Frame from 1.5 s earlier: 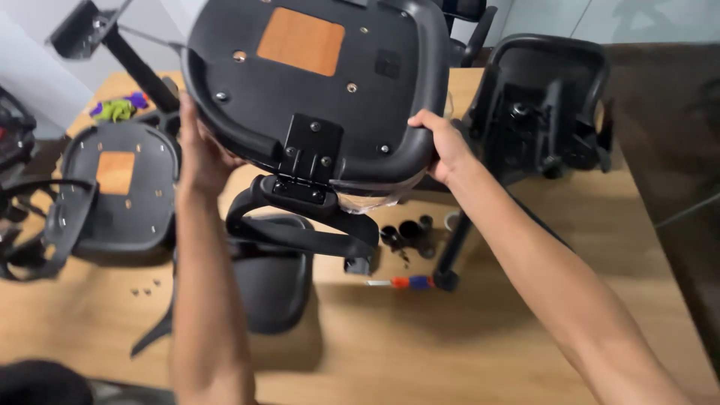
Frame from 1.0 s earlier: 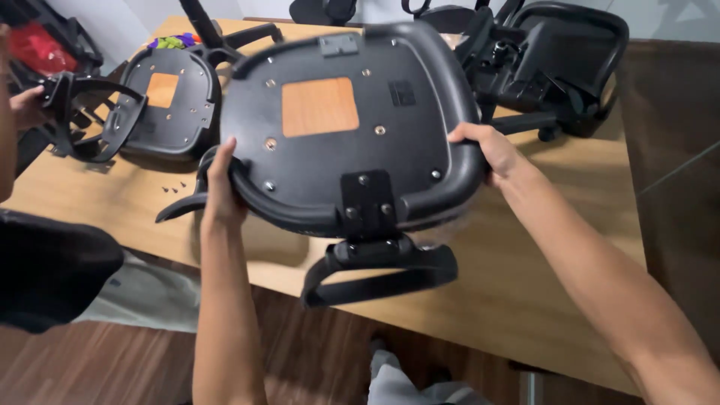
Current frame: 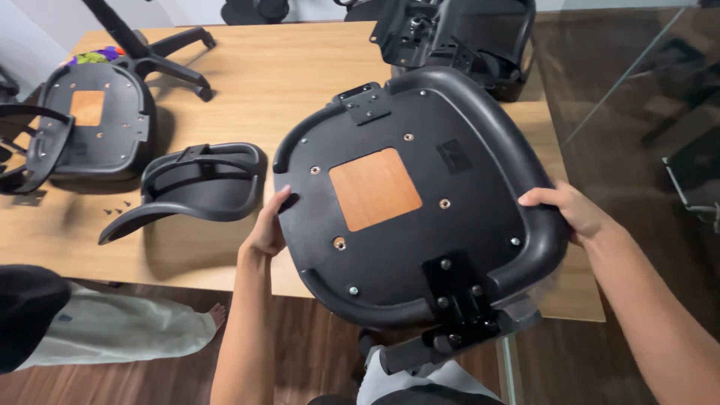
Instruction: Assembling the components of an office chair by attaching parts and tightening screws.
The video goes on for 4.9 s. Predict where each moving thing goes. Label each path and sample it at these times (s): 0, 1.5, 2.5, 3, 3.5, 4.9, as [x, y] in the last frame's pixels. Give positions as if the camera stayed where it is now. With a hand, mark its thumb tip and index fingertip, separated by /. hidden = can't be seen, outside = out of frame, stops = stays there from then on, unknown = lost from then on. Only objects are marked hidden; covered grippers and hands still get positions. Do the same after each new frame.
black chair seat with wooden patch and armrests: [414, 197] [527, 197] [530, 181] [542, 165] [559, 188] [559, 188]
black five-leg chair base with tilt mechanism: [422, 54] [422, 54] [422, 54] [422, 54] [410, 56] [386, 76]
left hand: [285, 189]/[308, 189] [444, 128]/[446, 143] [447, 109]/[445, 122] [456, 97]/[452, 101] [421, 72]/[420, 76] [371, 181]/[354, 175]
right hand: [525, 197]/[514, 186] [630, 240]/[631, 226] [611, 189]/[618, 189] [627, 117]/[628, 115] [474, 45]/[470, 47] [435, 41]/[437, 48]

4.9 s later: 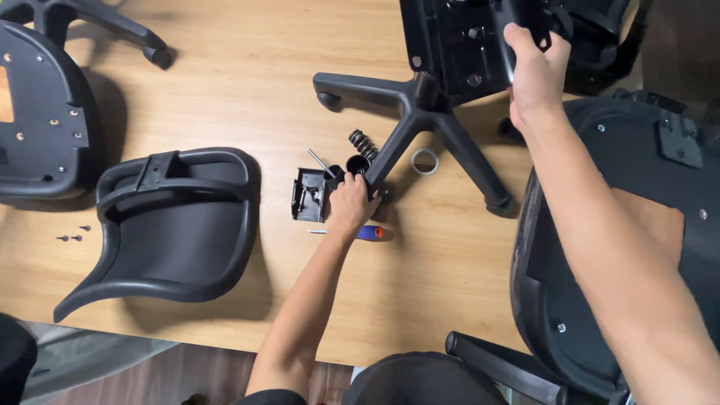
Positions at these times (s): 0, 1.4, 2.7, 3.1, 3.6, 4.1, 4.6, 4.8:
black five-leg chair base with tilt mechanism: [425, 107] [380, 14] [356, 11] stops
metal coil spring: [363, 144] [363, 144] [363, 144] [363, 144] [360, 124] [362, 113] stops
left hand: [381, 196]/[360, 186] [326, 117]/[311, 104] [358, 107]/[342, 79] [367, 137]/[360, 125] [378, 172]/[365, 139] [373, 164]/[359, 135] [362, 164]/[345, 128] [358, 174]/[350, 153]
right hand: [512, 30]/[514, 45] outside [400, 101]/[401, 95] [403, 136]/[407, 135] [362, 132]/[361, 113] [363, 130]/[370, 101] [369, 130]/[368, 105] [371, 123]/[378, 117]

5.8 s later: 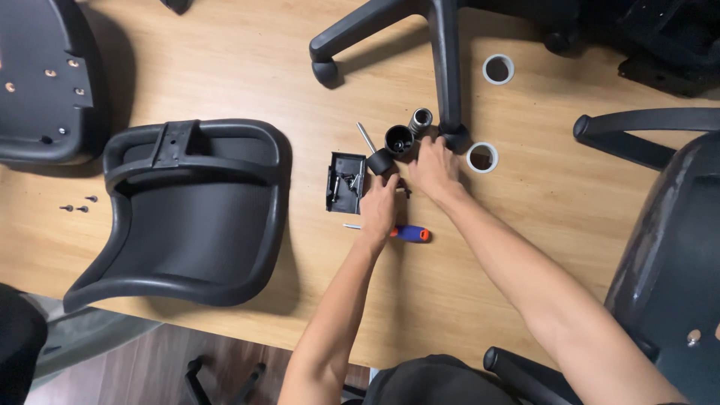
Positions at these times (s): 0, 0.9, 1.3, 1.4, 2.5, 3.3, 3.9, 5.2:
black knob with metal rod: [379, 161] [381, 163] [388, 156] [388, 155] [407, 125] [406, 126] stops
black plastic cup-shaped sleeve: [399, 139] [399, 139] [399, 139] [399, 139] [413, 131] [410, 132] [405, 129] [405, 129]
round grey metal washer: [430, 171] [440, 156] stops
left hand: [392, 196]/[397, 176] [368, 132]/[352, 122] [379, 128]/[374, 126] [381, 127]/[377, 126] [404, 112]/[405, 104] [400, 118]/[398, 106] [380, 129]/[372, 126] [530, 203]/[522, 198]
right hand: [412, 162]/[425, 148] [389, 162]/[387, 175] [395, 161]/[390, 168] [394, 161]/[389, 166] [413, 143]/[425, 127] [402, 145]/[418, 116] [417, 151]/[426, 136] [532, 170]/[536, 156]

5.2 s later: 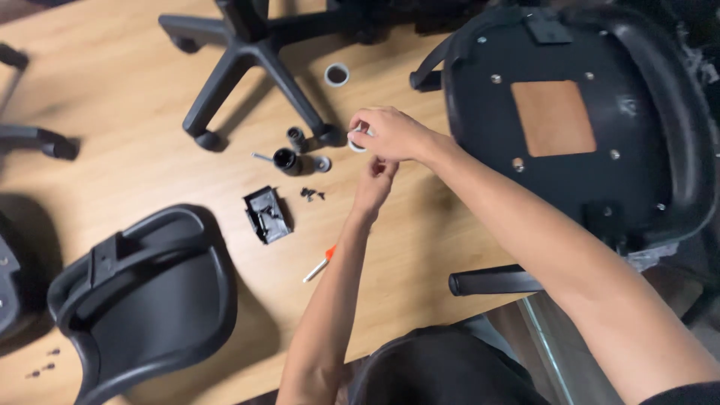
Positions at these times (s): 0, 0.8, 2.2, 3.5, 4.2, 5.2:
black chair seat with wooden patch and armrests: [574, 129] [595, 145] [581, 139] [542, 128] [543, 143] [563, 145]
left hand: [396, 163]/[392, 164] [489, 113]/[449, 95] [485, 179]/[443, 146] [418, 161]/[384, 148] [419, 158]/[387, 149] [426, 119]/[400, 102]
right hand: [352, 135]/[356, 125] [630, 96]/[627, 93] [658, 104]/[662, 98] [613, 132]/[613, 115] [634, 110]/[631, 91] [654, 171]/[686, 148]

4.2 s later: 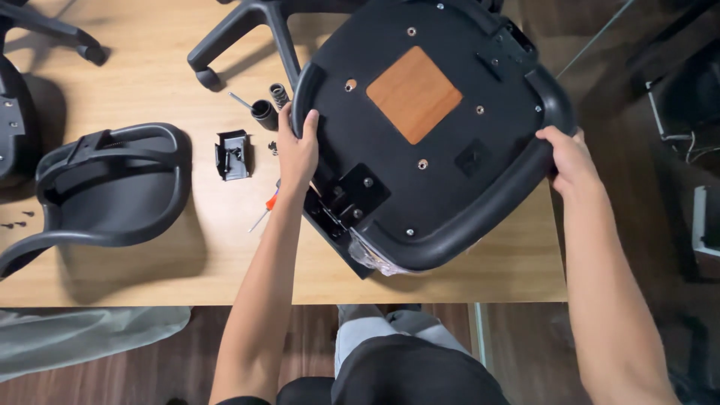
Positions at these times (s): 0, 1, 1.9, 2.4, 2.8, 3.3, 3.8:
black chair seat with wooden patch and armrests: [428, 129] [443, 136] [436, 131] [445, 137] stops
orange and blue screwdriver: [270, 205] hidden hidden hidden [288, 187] [284, 194] [312, 135]
left hand: [313, 111]/[297, 102] [332, 83]/[322, 69] [320, 157]/[303, 139] [290, 147]/[287, 133] [304, 210]/[289, 196] [297, 213]/[300, 209] [293, 167]/[299, 166]
right hand: [538, 132]/[551, 121] [541, 191]/[586, 182] [553, 134]/[570, 130] [562, 157]/[582, 154] [571, 155]/[593, 147] [497, 160]/[510, 140] [426, 161]/[425, 147]

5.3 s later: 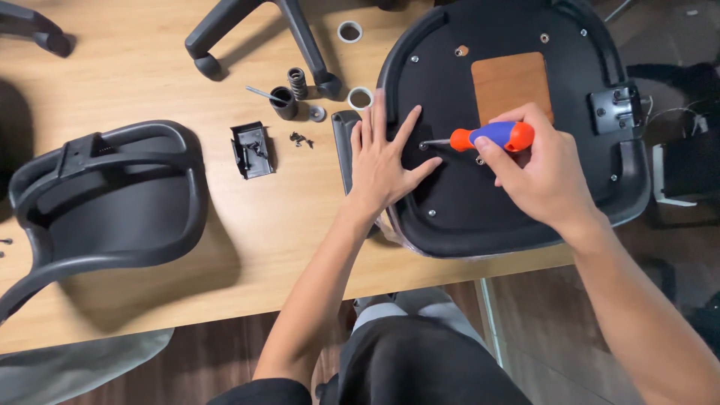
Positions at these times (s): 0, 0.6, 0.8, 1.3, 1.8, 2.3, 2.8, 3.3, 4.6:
orange and blue screwdriver: [481, 137] [469, 138] [467, 139] [465, 140] [466, 130] [463, 129] [428, 128] [412, 106] [429, 135]
left hand: [437, 163]/[419, 106] [441, 162]/[412, 102] [441, 159]/[414, 103] [437, 152]/[412, 101] [435, 150]/[411, 103] [434, 151]/[409, 104] [429, 151]/[408, 106] [430, 153]/[406, 115] [423, 141]/[420, 130]
right hand: [480, 143]/[496, 130] [459, 141]/[488, 128] [457, 143]/[485, 125] [454, 148]/[477, 125] [454, 132]/[483, 120] [446, 119]/[491, 131] [410, 129]/[457, 122] [390, 109]/[422, 106] [451, 144]/[425, 128]

